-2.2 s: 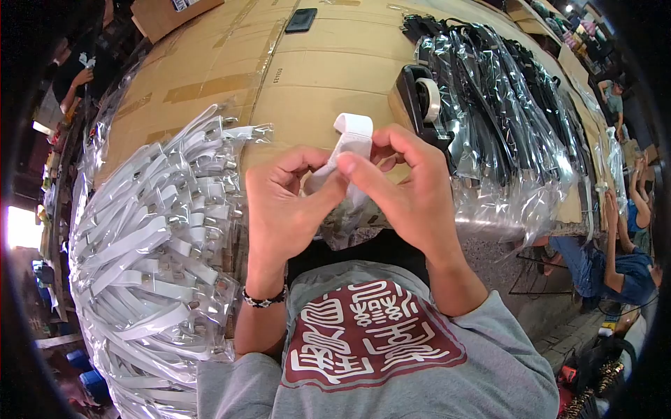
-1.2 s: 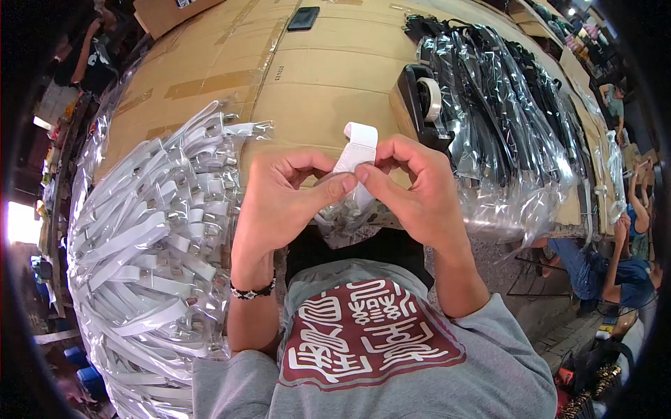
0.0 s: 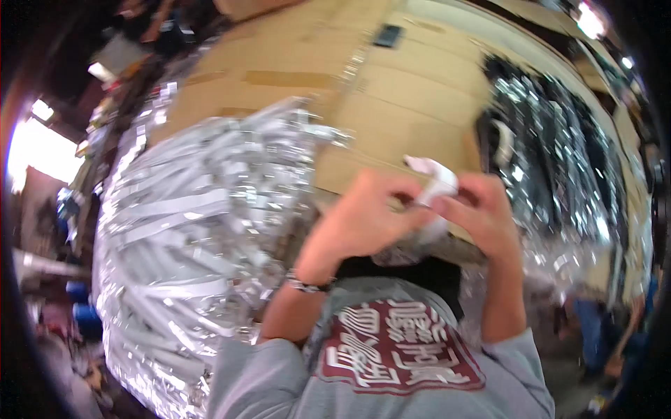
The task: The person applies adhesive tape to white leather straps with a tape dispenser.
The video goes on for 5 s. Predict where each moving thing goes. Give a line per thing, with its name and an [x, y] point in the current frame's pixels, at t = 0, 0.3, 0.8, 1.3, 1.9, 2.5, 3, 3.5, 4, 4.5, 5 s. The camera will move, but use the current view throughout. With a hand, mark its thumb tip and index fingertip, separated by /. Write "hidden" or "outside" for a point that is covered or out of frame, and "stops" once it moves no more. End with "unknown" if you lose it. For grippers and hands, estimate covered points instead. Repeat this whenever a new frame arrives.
white Y-shaped suspender strap in clear plastic: [437, 190] [440, 182] [449, 183] [450, 187] [445, 182] [448, 187] [428, 180] [423, 190] stops
left hand: [427, 215]/[423, 206] [426, 189]/[431, 188] [439, 196]/[441, 190] [440, 201]/[437, 195] [436, 204]/[438, 192] [438, 203]/[438, 196] [421, 194]/[418, 186] [419, 203]/[416, 196] stops
right hand: [436, 203]/[435, 200] [440, 186]/[441, 182] [448, 188]/[447, 187] [456, 190]/[447, 194] [448, 198]/[451, 201] [458, 200]/[450, 200] [524, 182]/[513, 182] [515, 175]/[520, 179] [514, 172]/[510, 176] [515, 188]/[511, 191] [509, 190]/[507, 195]

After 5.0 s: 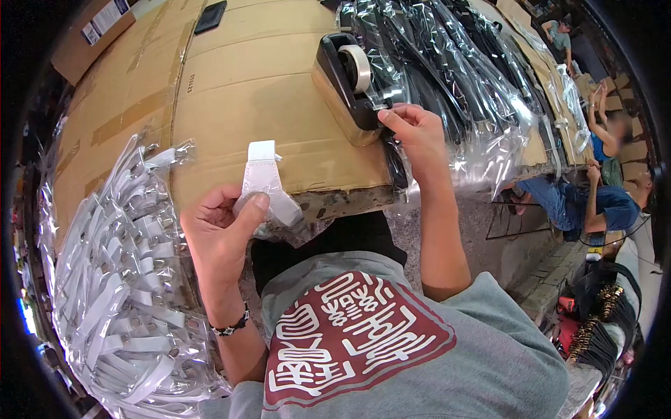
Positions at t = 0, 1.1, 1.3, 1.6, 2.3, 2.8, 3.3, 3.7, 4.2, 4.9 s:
white Y-shaped suspender strap in clear plastic: [261, 179] [280, 179] [280, 177] [273, 185] [277, 183] [273, 183] [280, 181] [291, 183] [275, 178] [279, 186]
small piece of clear tape: [380, 108] [329, 166] [279, 185] [271, 190] [276, 186] [273, 187] [282, 184] hidden hidden hidden
left hand: [261, 198]/[257, 188] [279, 196]/[277, 189] [281, 199]/[280, 185] [284, 196]/[281, 187] [290, 195]/[289, 185] [286, 192]/[287, 182] [287, 197]/[284, 186] [297, 199]/[296, 190] [273, 201]/[272, 190] [279, 208]/[278, 197]
right hand: [382, 112]/[385, 117] [339, 164]/[333, 154] [300, 187]/[291, 178] [287, 186]/[283, 179] [288, 183]/[281, 177] [290, 184]/[290, 174] [296, 179]/[313, 142] [287, 184]/[303, 129] [300, 160]/[308, 156] [288, 190]/[294, 195]

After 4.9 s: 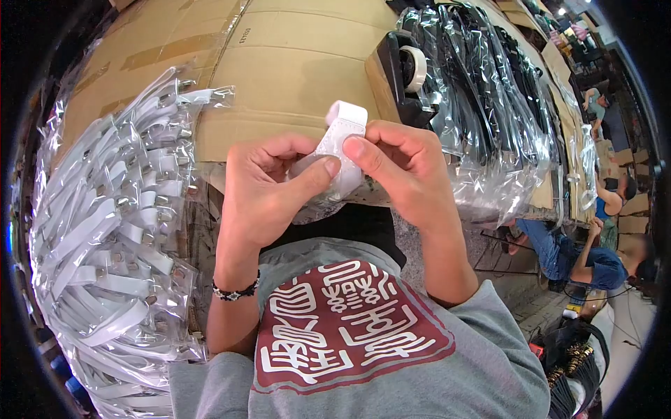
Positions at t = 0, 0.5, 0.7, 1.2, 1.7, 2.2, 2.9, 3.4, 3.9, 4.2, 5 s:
white Y-shaped suspender strap in clear plastic: [340, 144] [335, 134] [334, 141] [336, 146] [330, 145] [330, 144] [333, 155] [322, 162] [310, 163] [314, 138] outside
left hand: [334, 164]/[333, 154] [325, 157]/[324, 147] [318, 144]/[316, 136] [322, 151]/[321, 147] [320, 155]/[319, 151] [316, 150]/[318, 151] [316, 166]/[310, 158] [318, 179]/[308, 174] [315, 175]/[306, 174] [311, 142]/[309, 138] outside
right hand: [350, 148]/[348, 158] [349, 144]/[351, 148] [344, 154]/[347, 157] [343, 157]/[349, 165] [339, 159]/[345, 165] [338, 159]/[342, 166] [337, 166]/[348, 167] [333, 169]/[344, 172] [323, 174]/[333, 176] [340, 159]/[334, 139] [344, 221]/[331, 219]

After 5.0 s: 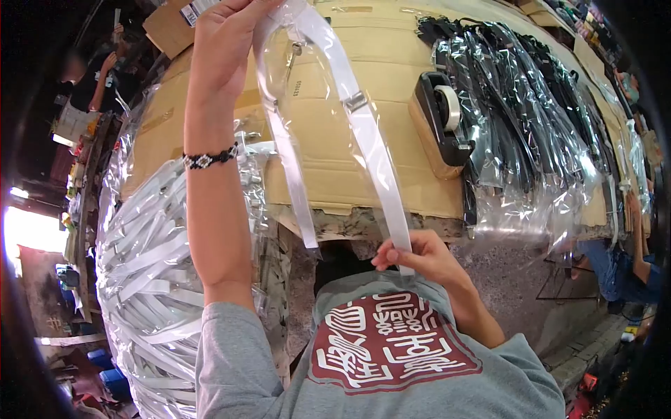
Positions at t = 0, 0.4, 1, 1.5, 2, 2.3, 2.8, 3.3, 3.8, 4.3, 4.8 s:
white Y-shaped suspender strap in clear plastic: [290, 15] outside [368, 71] [360, 70] [356, 73] [354, 79] [385, 128] [378, 120] [384, 121] [383, 124] [386, 128]
left hand: outside/[286, 4] outside [357, 83]/[353, 67] [358, 77]/[351, 66] [424, 183]/[417, 153] [424, 178]/[415, 149] [392, 207]/[392, 195] [394, 183]/[392, 187] [410, 186]/[403, 196] [403, 172]/[417, 191] [411, 187]/[416, 189]
right hand: [391, 255]/[381, 254] [414, 247]/[403, 243] [409, 251]/[397, 259] [440, 236]/[435, 230] [446, 248]/[451, 223] [453, 272]/[449, 260] [448, 226]/[439, 218] [427, 186]/[428, 183] [425, 189]/[428, 180] [427, 183]/[428, 169] [427, 190]/[431, 174]

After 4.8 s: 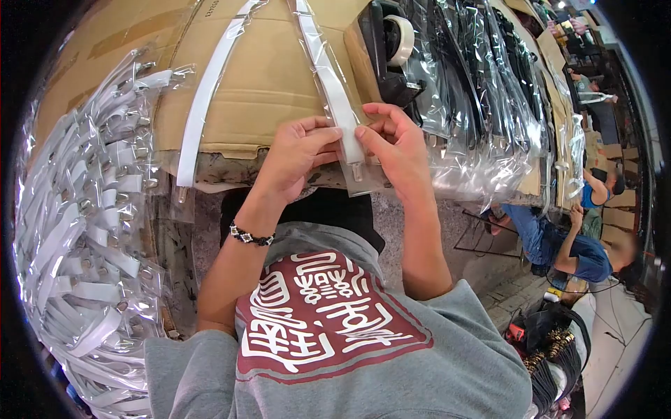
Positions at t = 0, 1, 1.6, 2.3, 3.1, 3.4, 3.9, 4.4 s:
white Y-shaped suspender strap in clear plastic: [317, 47] [315, 42] outside stops
right hand: [360, 131]/[366, 111] [383, 116]/[380, 113] [410, 69]/[405, 73] [428, 91]/[421, 94] [423, 96]/[415, 94] [429, 90]/[420, 88] [442, 42]/[429, 39] [446, 52]/[430, 49]

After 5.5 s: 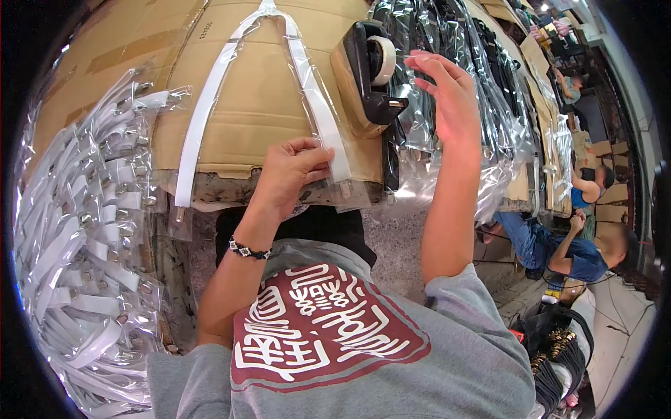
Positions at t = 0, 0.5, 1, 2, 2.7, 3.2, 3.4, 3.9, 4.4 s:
right hand: [420, 59]/[410, 55] [412, 45]/[405, 50] [409, 34]/[398, 42] [408, 69]/[402, 75] [401, 89]/[397, 92] [402, 98]/[408, 81] [403, 100]/[409, 80] [404, 108]/[405, 87] [402, 112]/[401, 91]

